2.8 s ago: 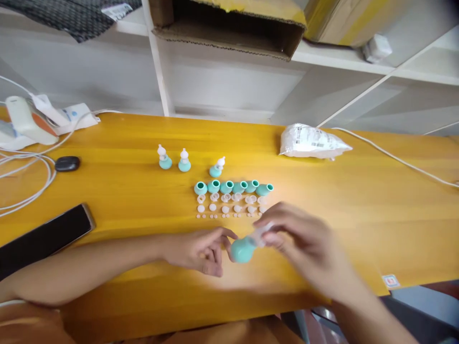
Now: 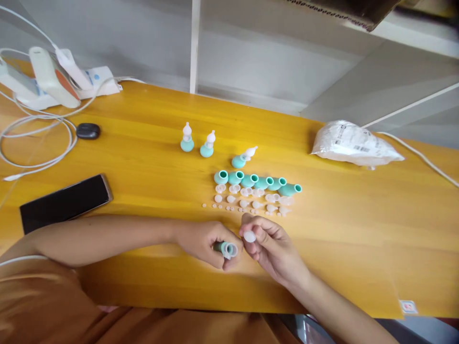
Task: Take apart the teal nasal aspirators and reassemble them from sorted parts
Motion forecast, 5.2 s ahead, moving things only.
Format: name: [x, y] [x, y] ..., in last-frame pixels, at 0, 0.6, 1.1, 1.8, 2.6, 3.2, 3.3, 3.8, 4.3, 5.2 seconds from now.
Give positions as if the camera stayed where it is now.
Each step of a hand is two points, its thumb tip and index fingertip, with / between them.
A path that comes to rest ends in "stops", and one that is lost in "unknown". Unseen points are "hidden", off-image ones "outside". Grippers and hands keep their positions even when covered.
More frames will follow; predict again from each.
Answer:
teal aspirator bulb: [222, 248] [219, 233] [220, 243] [222, 275] [221, 269] [223, 230] [223, 232] [228, 263] [226, 262] [223, 277]
white pointed nozzle: [250, 236] [242, 239] [242, 249] hidden hidden [233, 247] [232, 245] [211, 204] [201, 200] [201, 200]
clear plastic collar: [230, 250] [228, 232] [230, 243] [235, 284] [235, 277] [230, 217] [231, 218] [241, 265] [240, 265] [237, 281]
left hand: [228, 278]/[222, 269] [245, 251]/[247, 239] [244, 260]/[243, 246] [220, 282]/[228, 281] [222, 281]/[230, 278] [247, 258]/[232, 242] [246, 266]/[232, 241] [246, 302]/[232, 273] [245, 301]/[223, 265] [237, 313]/[233, 297]
right hand: [255, 228]/[244, 233] [248, 242]/[247, 238] [251, 253]/[247, 253] [196, 198]/[200, 203] [202, 199]/[208, 207] [258, 266]/[228, 249] [260, 268]/[228, 248] [216, 203]/[208, 202] [207, 197]/[205, 204] [240, 296]/[226, 279]

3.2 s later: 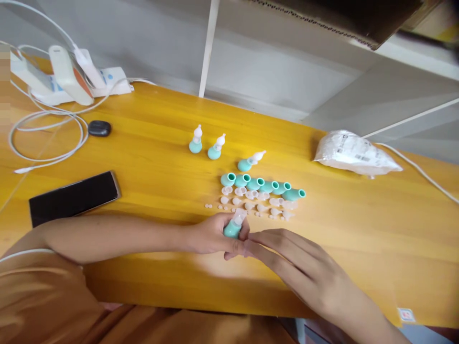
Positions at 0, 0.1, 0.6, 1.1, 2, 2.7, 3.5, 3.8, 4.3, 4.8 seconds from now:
teal aspirator bulb: [232, 229] [233, 231] [235, 262] [234, 262] [230, 276] [233, 286] [233, 278] [233, 273] [236, 254] [233, 230]
white pointed nozzle: [244, 246] [243, 244] [221, 204] [209, 200] stops
clear plastic collar: [240, 217] [241, 217] [249, 265] [248, 265] [246, 279] [269, 244] hidden hidden [213, 189] [213, 189]
left hand: [259, 257]/[240, 242] [259, 264]/[240, 241] [255, 301]/[238, 273] [254, 299]/[230, 265] [245, 311]/[240, 295] [232, 284]/[232, 290] [231, 278]/[229, 280] [233, 285]/[235, 277] [240, 277]/[254, 271] [239, 308]/[258, 264]
right hand: [269, 265]/[239, 247] [271, 267]/[240, 247] [225, 203]/[217, 202] [215, 197]/[212, 204] [252, 293]/[236, 277] [263, 222]/[259, 238] [224, 186]/[218, 199] [223, 189]/[218, 203] [250, 254]/[239, 254] [248, 225]/[245, 231]

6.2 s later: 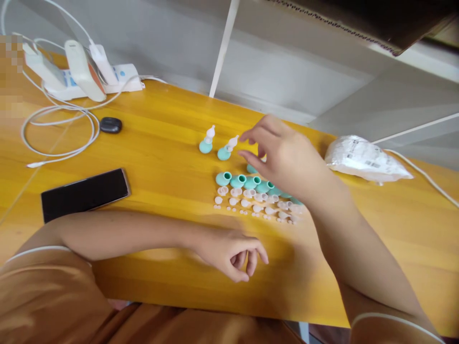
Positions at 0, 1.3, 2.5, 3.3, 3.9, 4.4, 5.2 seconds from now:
teal aspirator bulb: [224, 153] [241, 261] [242, 262] [231, 279] [238, 259] [239, 243] [240, 241]
white pointed nozzle: [234, 141] [270, 240] [268, 239] [267, 272] [266, 248] [257, 250] [257, 253]
clear plastic collar: [229, 147] [258, 246] [259, 246] [254, 275] [257, 252] [251, 240] [252, 235]
left hand: [246, 287]/[264, 269] [278, 269]/[258, 266] [277, 265]/[261, 269] [254, 300]/[245, 289] [274, 275]/[246, 270] [265, 267]/[266, 248] [269, 279]/[252, 253]
right hand: [239, 153]/[238, 146] [283, 263]/[268, 247] [275, 257]/[271, 258] [208, 200]/[211, 211] [268, 246]/[256, 248] [269, 249]/[259, 249] [272, 259]/[265, 257]

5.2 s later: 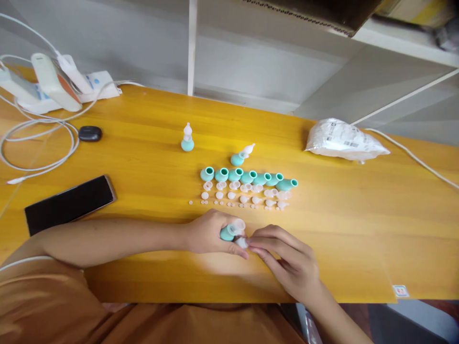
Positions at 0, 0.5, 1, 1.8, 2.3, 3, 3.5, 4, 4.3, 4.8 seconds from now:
teal aspirator bulb: [227, 233] [232, 258] [228, 267] [230, 234] [231, 246] [233, 265] [234, 258] [231, 263] [228, 272] [221, 309]
white pointed nozzle: [242, 243] [241, 277] [228, 283] [242, 250] hidden hidden [188, 197] stops
clear plastic collar: [237, 226] [243, 255] [239, 273] [239, 227] [238, 230] [243, 268] [246, 252] [248, 266] [243, 269] [242, 264]
left hand: [253, 266]/[239, 244] [246, 300]/[244, 274] [221, 316]/[226, 285] [245, 281]/[241, 260] [256, 264]/[243, 257] [243, 300]/[233, 280] [235, 291]/[241, 271] [235, 305]/[244, 263] [220, 306]/[232, 302] [202, 323]/[231, 301]
right hand: [255, 246]/[247, 245] [254, 215]/[244, 215] [178, 201]/[188, 208] [248, 249]/[234, 229] [267, 258]/[242, 243] [190, 196]/[190, 204] [210, 201]/[202, 198] [247, 276]/[237, 260] [249, 282]/[233, 269] [252, 275]/[238, 262]

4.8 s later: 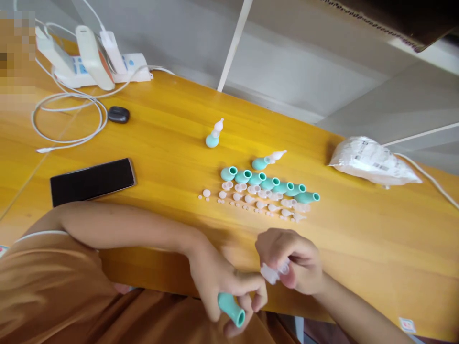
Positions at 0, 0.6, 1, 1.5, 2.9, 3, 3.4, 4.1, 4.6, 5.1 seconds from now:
teal aspirator bulb: [231, 309] [238, 266] [237, 267] [261, 264] [213, 168] stops
teal aspirator bulb: [212, 140] [212, 140] [212, 140] [212, 140] [212, 138] [211, 136] [251, 239] [247, 290] [241, 280] [241, 268]
clear plastic collar: [275, 270] [237, 216] [225, 198] [213, 181] stops
white pointed nozzle: [219, 125] [219, 125] [219, 125] [219, 125] [214, 122] [211, 119] [259, 194] [260, 250] [255, 244] [255, 235]
left hand: [215, 320]/[248, 303] [227, 287]/[251, 265] [228, 289]/[250, 265] [266, 289]/[266, 286] [214, 144]/[215, 131] [213, 140]/[210, 134] [273, 251]/[257, 237] [269, 317]/[243, 290] [259, 306]/[240, 278] [263, 283]/[241, 268]
right hand: [288, 284]/[268, 268] [213, 183]/[216, 192] [214, 183]/[216, 191] [327, 215]/[315, 211] unknown

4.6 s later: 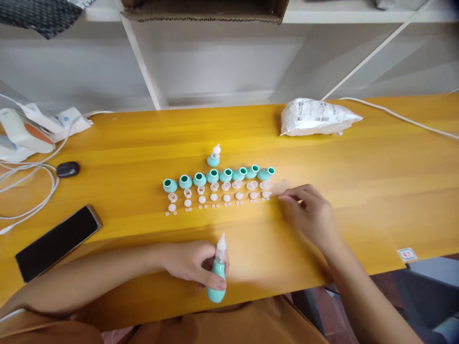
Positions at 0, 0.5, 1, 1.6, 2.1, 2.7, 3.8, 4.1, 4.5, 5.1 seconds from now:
teal aspirator bulb: [217, 284] [214, 272] [213, 273] [213, 272] [204, 270] [201, 249] [204, 243] [205, 246] [206, 246] [207, 250]
white pointed nozzle: [222, 243] [219, 234] [219, 234] [219, 235] [227, 245] [226, 255] [224, 250] [225, 254] stops
left hand: [228, 305]/[219, 281] [228, 281]/[217, 271] [228, 283]/[217, 273] [227, 290]/[216, 272] [218, 278]/[215, 274] [228, 264]/[227, 251] [228, 254]/[226, 248] [228, 259]/[226, 253] stops
right hand: [285, 195]/[282, 199] [278, 196]/[274, 197] [279, 198]/[278, 199] [277, 198]/[277, 196] [225, 247]/[224, 247] [226, 250]/[222, 249] [236, 260]/[226, 251] [236, 262]/[228, 257] [275, 229]/[267, 230] [284, 195]/[281, 197]

